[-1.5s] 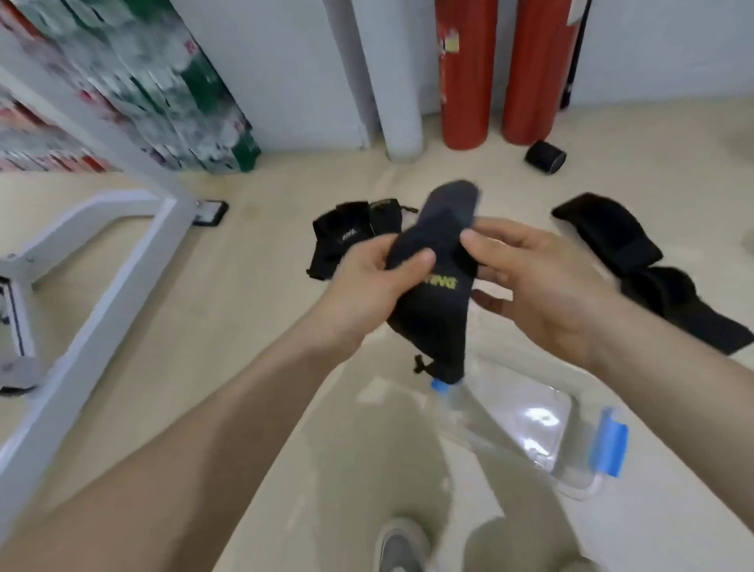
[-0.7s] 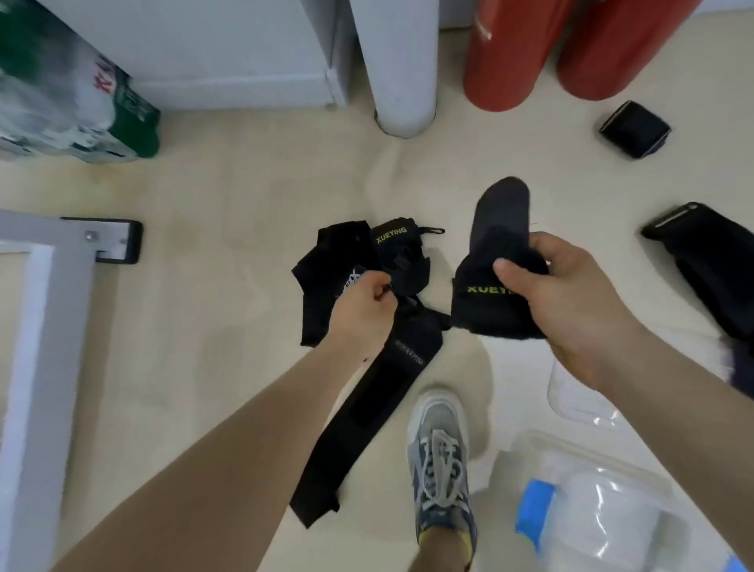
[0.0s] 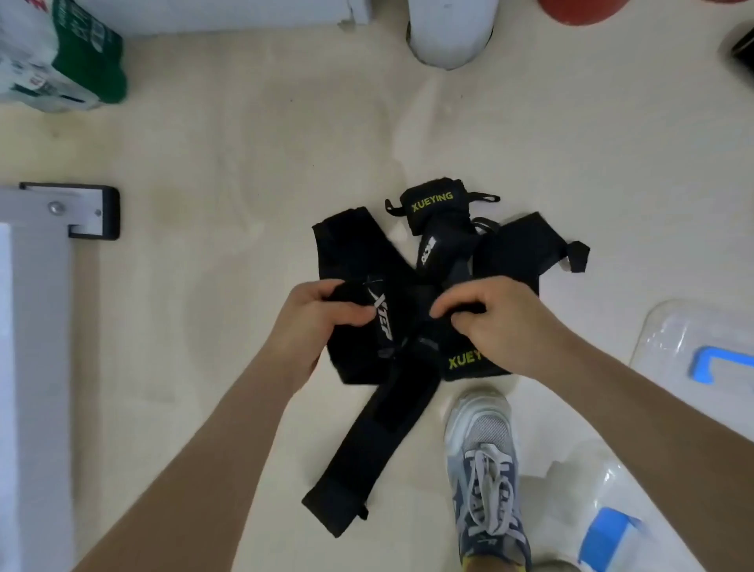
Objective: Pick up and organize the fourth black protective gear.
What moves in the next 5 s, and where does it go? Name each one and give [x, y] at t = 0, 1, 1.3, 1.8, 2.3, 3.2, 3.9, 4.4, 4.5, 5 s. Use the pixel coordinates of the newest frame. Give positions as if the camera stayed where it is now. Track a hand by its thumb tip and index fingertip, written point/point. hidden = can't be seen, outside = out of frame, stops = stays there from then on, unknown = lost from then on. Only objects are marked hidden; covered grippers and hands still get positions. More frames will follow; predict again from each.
black wrist wrap with yellow XUEYING logo: [507, 269] [522, 325] [554, 349] hidden hidden hidden hidden hidden hidden hidden
pair of black wrist wraps with white XTEP logos: [371, 301] [395, 307] [381, 265] outside hidden hidden outside hidden hidden hidden
left hand: [370, 318]/[371, 305] [426, 316]/[390, 265] [383, 281]/[384, 287] outside unknown
right hand: [450, 311]/[422, 301] [451, 446]/[488, 341] [495, 446]/[488, 400] outside unknown

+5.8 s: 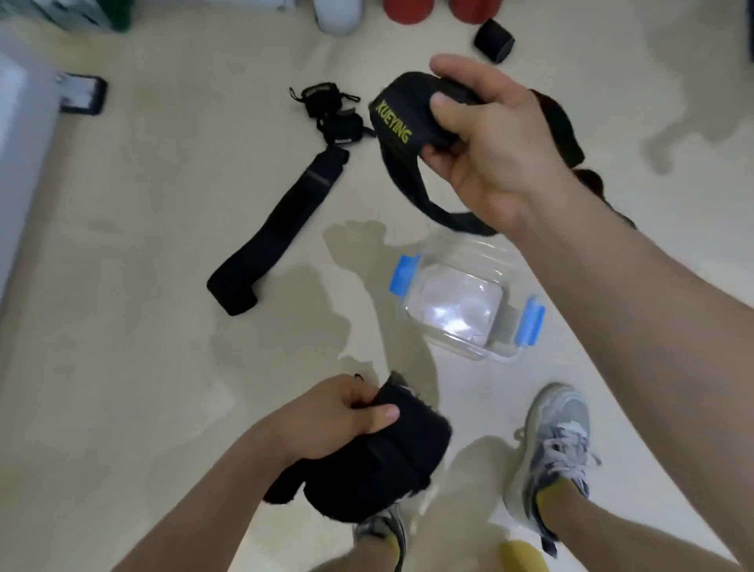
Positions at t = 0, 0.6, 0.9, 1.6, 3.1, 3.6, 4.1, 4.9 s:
black wrist wrap with yellow XUEYING logo: [412, 124] [373, 343] stops
pair of black wrist wraps with white XTEP logos: [377, 460] [358, 379] [399, 421] outside [560, 548] outside outside outside
left hand: [398, 407]/[375, 433] [354, 316]/[377, 330] [433, 397]/[434, 356] unknown
right hand: [425, 113]/[426, 75] [405, 272]/[411, 352] [467, 301]/[414, 308] outside [681, 314]/[669, 265] [609, 530]/[705, 324] [656, 346]/[615, 329] [665, 461]/[600, 484]

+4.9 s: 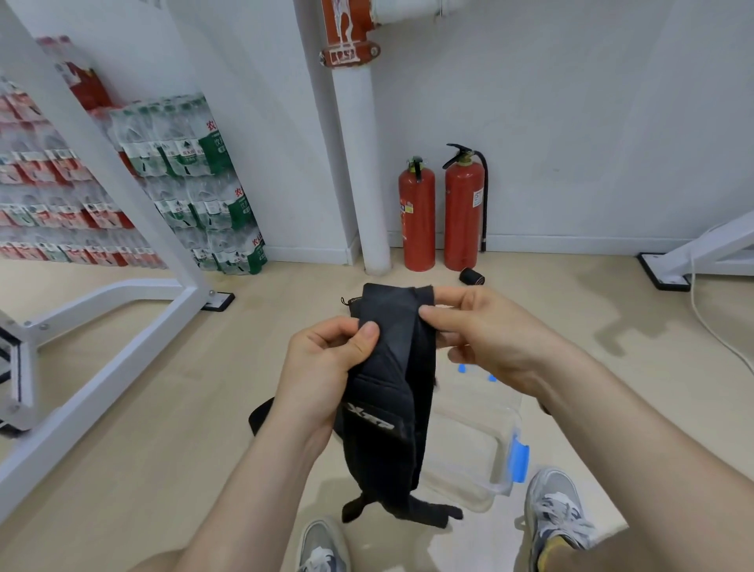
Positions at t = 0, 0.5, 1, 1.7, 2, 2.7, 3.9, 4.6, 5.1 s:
pair of black wrist wraps with white XTEP logos: [389, 389] [375, 364] [390, 377] [386, 373] [386, 380] [399, 370] [362, 325] [431, 357] [385, 357]
left hand: [380, 324]/[384, 336] [309, 292]/[315, 304] [365, 306]/[378, 310] [370, 301]/[374, 308] [367, 300]/[360, 305] [370, 295]/[369, 316] [361, 287]/[345, 278] [363, 283]/[382, 312] [340, 279]/[353, 279]
right hand: [419, 306]/[397, 308] [443, 276]/[420, 276] [412, 306]/[385, 292] [400, 310]/[377, 286] [389, 311]/[371, 289] [391, 297]/[380, 317] [368, 375]/[362, 321] [416, 298]/[406, 305] [386, 308]/[372, 299]

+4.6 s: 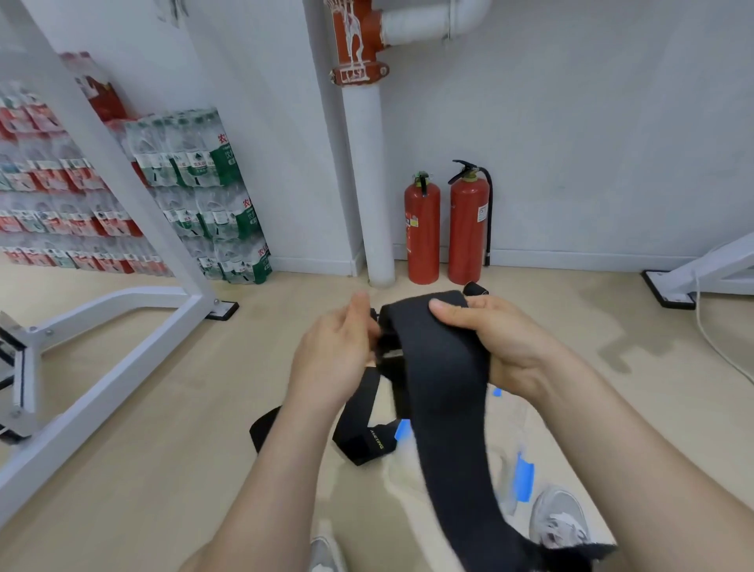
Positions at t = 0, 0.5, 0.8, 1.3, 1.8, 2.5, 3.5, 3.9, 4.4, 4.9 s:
pair of black wrist wraps with white XTEP logos: [438, 372] [393, 370] [419, 378] [388, 359] [398, 402] [396, 384] [407, 337] [406, 331] [405, 327] [395, 336]
left hand: [372, 296]/[390, 326] [349, 292]/[362, 292] [407, 318]/[404, 317] [372, 302]/[372, 308] [382, 325]/[384, 321] [378, 315]/[386, 311] [390, 365]/[364, 306] [382, 347]/[380, 341] [391, 360]/[383, 336] [379, 368]/[376, 342]
right hand: [424, 313]/[414, 319] [395, 322]/[381, 313] [426, 291]/[416, 298] [389, 344]/[379, 340] [421, 345]/[433, 310] [409, 335]/[386, 330] [399, 352]/[418, 261] [397, 348]/[415, 259] [396, 351]/[409, 267] [396, 346]/[388, 281]

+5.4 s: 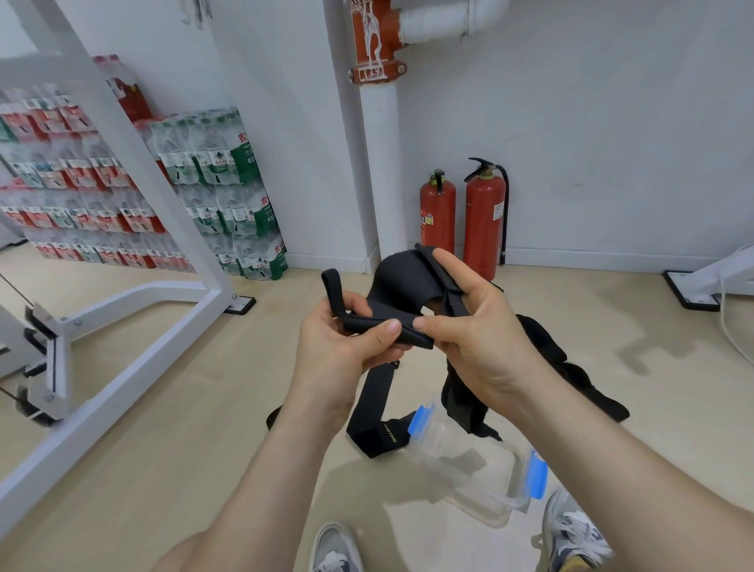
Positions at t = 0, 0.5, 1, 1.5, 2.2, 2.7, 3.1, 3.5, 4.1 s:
pair of black wrist wraps with white XTEP logos: [406, 307] [412, 317] [408, 309] [410, 301] [424, 293] [415, 317] [408, 309] [407, 290] [405, 310]
left hand: [395, 329]/[368, 318] [409, 335]/[400, 308] [406, 329]/[398, 318] [397, 313]/[369, 306] [330, 326]/[335, 301] [395, 348]/[394, 314] [383, 318]/[374, 309] [377, 309]/[361, 302] [374, 317]/[378, 296]
right hand: [415, 327]/[429, 253] [417, 322]/[427, 259] [414, 329]/[429, 256] [400, 334]/[430, 250] [423, 314]/[447, 230] [423, 327]/[420, 264] [413, 328]/[427, 251] [413, 315]/[431, 219] [403, 319]/[421, 237]

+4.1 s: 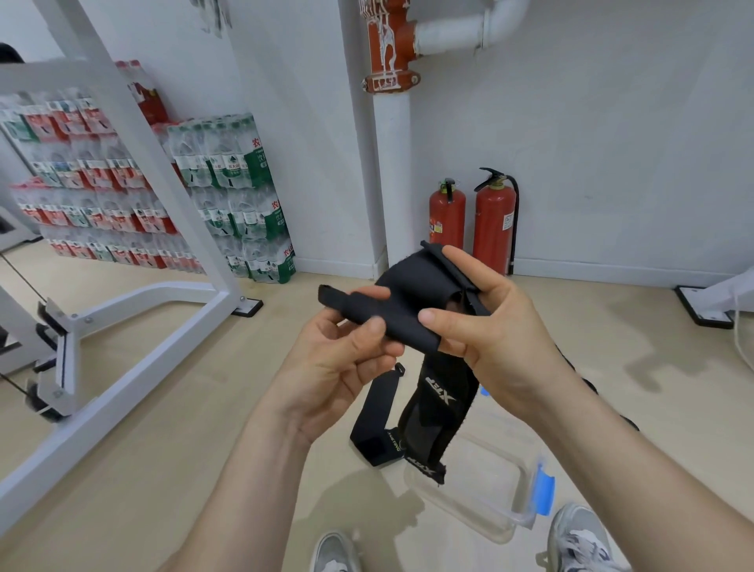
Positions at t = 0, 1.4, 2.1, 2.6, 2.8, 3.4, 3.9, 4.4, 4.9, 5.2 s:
pair of black wrist wraps with white XTEP logos: [418, 318] [406, 336] [417, 337] [410, 345] [415, 344] [418, 354] [407, 362] [404, 352] [407, 347] [411, 356]
left hand: [388, 325]/[392, 304] [391, 349]/[383, 321] [413, 329]/[377, 316] [413, 331]/[383, 321] [396, 351]/[397, 313] [404, 340]/[393, 326] [394, 333]/[368, 316] [410, 339]/[404, 319] [387, 309]/[396, 318] [387, 304]/[386, 318]
right hand: [416, 328]/[435, 246] [414, 346]/[401, 282] [431, 313]/[417, 282] [405, 343]/[404, 282] [428, 330]/[409, 282] [422, 326]/[404, 298] [406, 335]/[384, 323] [421, 311]/[395, 311] [410, 322]/[386, 322] [401, 324]/[399, 318]

